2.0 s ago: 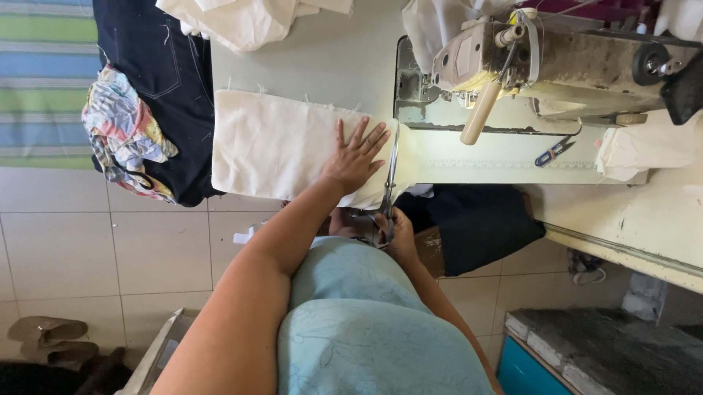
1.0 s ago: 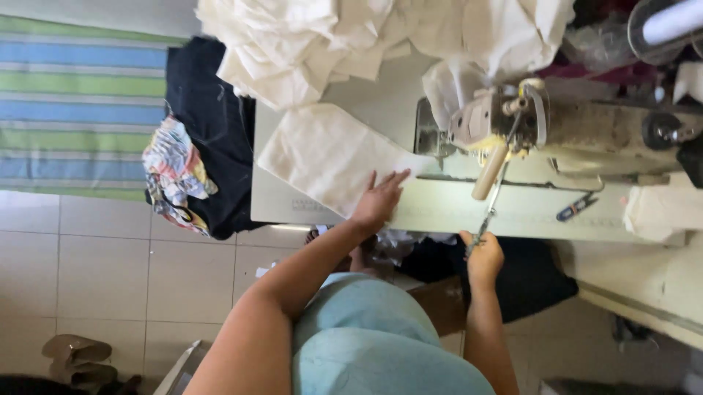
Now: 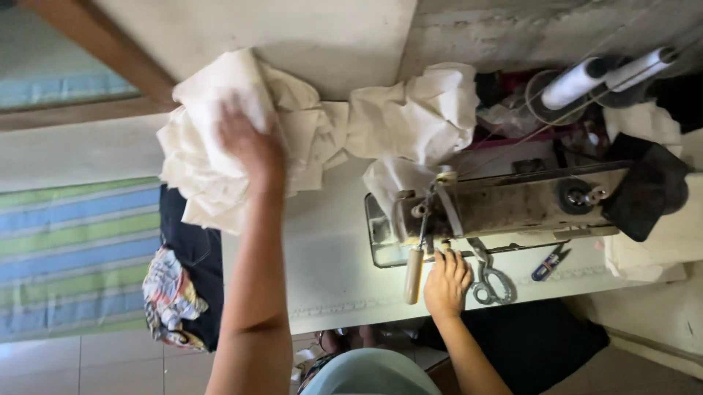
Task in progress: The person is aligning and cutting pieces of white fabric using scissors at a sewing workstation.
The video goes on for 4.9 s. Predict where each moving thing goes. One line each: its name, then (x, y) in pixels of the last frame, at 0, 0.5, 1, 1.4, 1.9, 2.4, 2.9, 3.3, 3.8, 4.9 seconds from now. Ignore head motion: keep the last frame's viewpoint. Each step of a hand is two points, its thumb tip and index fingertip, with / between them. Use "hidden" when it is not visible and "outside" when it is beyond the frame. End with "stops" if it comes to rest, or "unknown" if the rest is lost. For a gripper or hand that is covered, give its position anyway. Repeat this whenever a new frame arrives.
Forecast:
stack of white fabric layers: (225, 104) (241, 136) stops
white fabric piece: hidden (430, 105) (311, 253) (322, 292) (319, 269) (318, 270) (255, 265) (292, 280) (308, 297) (345, 282)
left hand: (269, 113)/(235, 95) (412, 98)/(407, 91) (292, 257)/(286, 240) (304, 268)/(294, 258) (312, 309)/(311, 304) (309, 302)/(313, 294) (179, 254)/(190, 245) (200, 311)/(208, 299) (283, 295)/(281, 271) (369, 115)/(366, 110)
right hand: (433, 269)/(437, 251) (435, 268)/(435, 254) (418, 268)/(421, 257) (333, 324)/(318, 306) (311, 327)/(319, 321) (309, 316)/(316, 317) (347, 244)/(346, 244) (409, 303)/(400, 300) (337, 304)/(335, 281) (428, 268)/(441, 252)

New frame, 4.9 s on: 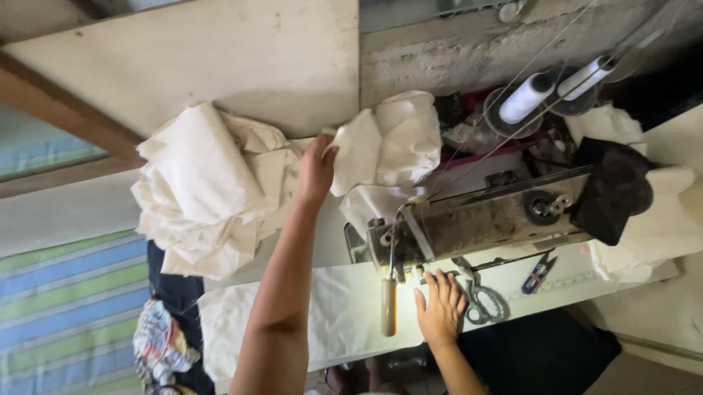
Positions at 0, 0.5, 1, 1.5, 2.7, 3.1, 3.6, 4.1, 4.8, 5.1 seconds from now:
white fabric piece: (355, 151) (296, 292) (294, 290) (281, 271) (338, 290) (338, 292) (328, 298) (320, 310) (328, 316) (328, 316)
white fabric piece: (371, 205) (371, 205) (371, 205) (371, 205) (371, 205) (371, 205) (371, 205) (371, 205) (371, 206) (339, 207)
left hand: (335, 147)/(332, 143) (255, 344)/(262, 332) (244, 310)/(250, 309) (219, 294)/(218, 296) (210, 374)/(206, 358) (209, 366)/(212, 343) (256, 342)/(251, 317) (313, 343)/(313, 316) (358, 199)/(350, 192) (310, 205)/(303, 205)
right hand: (416, 292)/(427, 274) (342, 327)/(332, 326) (255, 312)/(254, 309) (230, 298)/(238, 302) (397, 344)/(400, 333) (399, 345)/(401, 333) (405, 346)/(400, 331) (302, 343)/(297, 319) (413, 293)/(424, 275) (413, 298)/(421, 281)

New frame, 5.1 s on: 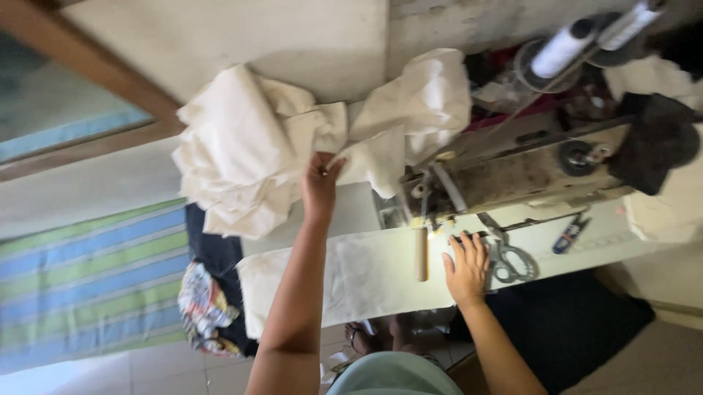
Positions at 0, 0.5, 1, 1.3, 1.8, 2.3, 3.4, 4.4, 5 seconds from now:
white fabric piece: (373, 159) (310, 270) (285, 312) (314, 300) (316, 299) (316, 299) (318, 302) (357, 287) (357, 287)
white fabric piece: hidden hidden hidden hidden hidden hidden hidden (381, 117) (369, 93)
left hand: (344, 160)/(337, 161) (291, 277)/(294, 269) (192, 327)/(206, 322) (245, 323)/(244, 305) (253, 323)/(253, 307) (259, 327)/(254, 310) (293, 286)/(288, 265) (336, 214)/(338, 201) (334, 83)/(338, 73)
right hand: (443, 254)/(451, 238) (323, 269)/(324, 270) (412, 296)/(411, 300) (428, 295)/(429, 281) (432, 295)/(443, 278) (432, 292)/(438, 273) (431, 290)/(436, 265) (434, 256)/(443, 238) (434, 256)/(444, 234)

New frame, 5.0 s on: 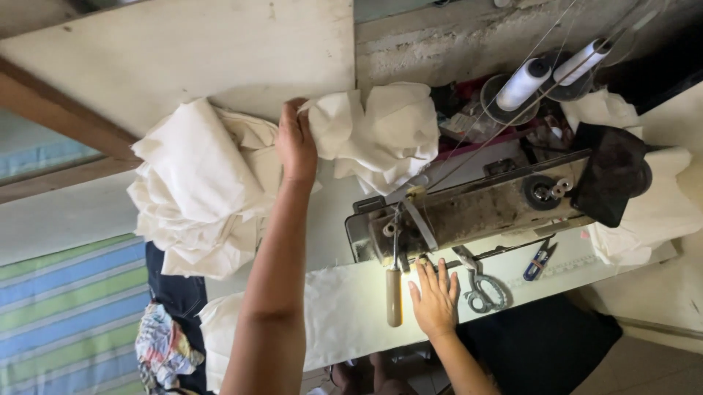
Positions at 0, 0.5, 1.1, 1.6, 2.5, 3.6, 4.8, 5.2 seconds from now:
large metal scissors: (480, 281) (480, 281) (480, 281) (480, 281) (480, 281) (480, 281) (468, 283) outside
white fabric piece: (335, 124) outside (227, 325) (300, 317) (303, 320) (299, 322) (303, 318) (293, 317)
left hand: (300, 113)/(304, 102) (240, 353)/(247, 350) (118, 386)/outside (213, 363)/(206, 344) (218, 374)/(209, 348) (238, 328)/(225, 304) (295, 320)/(290, 293) (310, 323)/(314, 294)
right hand: (410, 284)/(419, 260) (276, 331)/(264, 307) (372, 312)/(358, 294) (397, 309)/(410, 292) (397, 331)/(404, 311) (403, 314)/(396, 286) (468, 312)/(474, 304) outside

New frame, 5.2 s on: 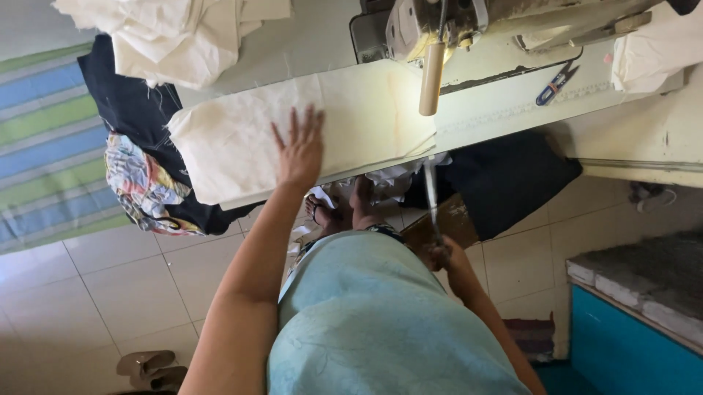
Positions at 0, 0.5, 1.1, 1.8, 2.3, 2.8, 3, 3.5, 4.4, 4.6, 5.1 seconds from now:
large metal scissors: (434, 214) (406, 212) (402, 205) (398, 197) (395, 191) (393, 180) (392, 185) (391, 183) (464, 98) (473, 111) (473, 111)
white fabric piece: (302, 132) (300, 137) (298, 134) (294, 140) (296, 140) (294, 141) (296, 141) (296, 144) (247, 113) (265, 108) hidden
left hand: (319, 142)/(322, 111) (332, 147)/(331, 120) (381, 163)/(371, 120) (381, 176)/(371, 126) (379, 179)/(371, 130) (373, 145)/(373, 114) (374, 146)/(374, 115) (373, 154)/(374, 125) (343, 121)/(343, 90) (298, 82)/(303, 69) (171, 144)/(197, 127)
right hand: (432, 247)/(430, 252) (395, 231)/(403, 235) (396, 227)/(399, 232) (388, 223)/(396, 232) (380, 216)/(394, 227) (383, 201)/(390, 215) (380, 210)/(394, 222) (376, 207)/(390, 221) (451, 138)/(468, 118) (358, 185)/(347, 184) (345, 116)/(340, 97)

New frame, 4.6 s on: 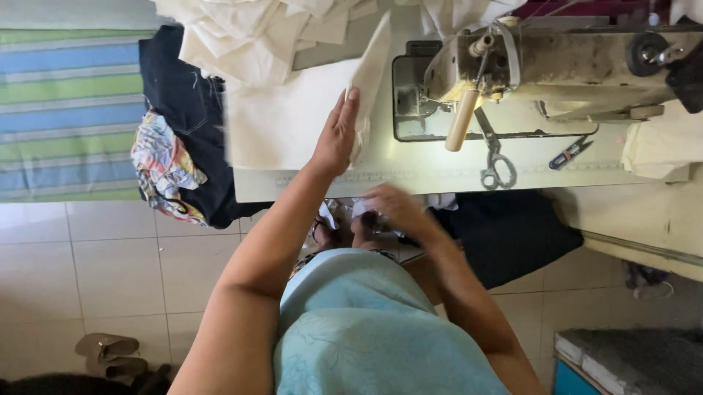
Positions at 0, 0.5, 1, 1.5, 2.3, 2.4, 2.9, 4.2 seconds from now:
large metal scissors: (493, 155) (493, 155) (493, 155) (493, 155) (493, 155) (493, 155) (493, 160) (401, 214)
white fabric piece: hidden (324, 132) (334, 143) (330, 137) (330, 131) (329, 130) (326, 132) (321, 130)
left hand: (345, 98)/(349, 89) (216, 129)/(242, 119) (251, 177)/(230, 166) (302, 149)/(298, 123) (296, 143)/(294, 117) (296, 141)/(293, 116) (313, 145)/(320, 122) (356, 149)/(362, 126)
right hand: (375, 203)/(365, 200) (377, 138)/(376, 120) (410, 153)/(418, 119) (376, 155)/(382, 130) (378, 146)/(381, 123) (378, 145)/(381, 121) (484, 177)/(495, 164) (390, 241)/(396, 249)

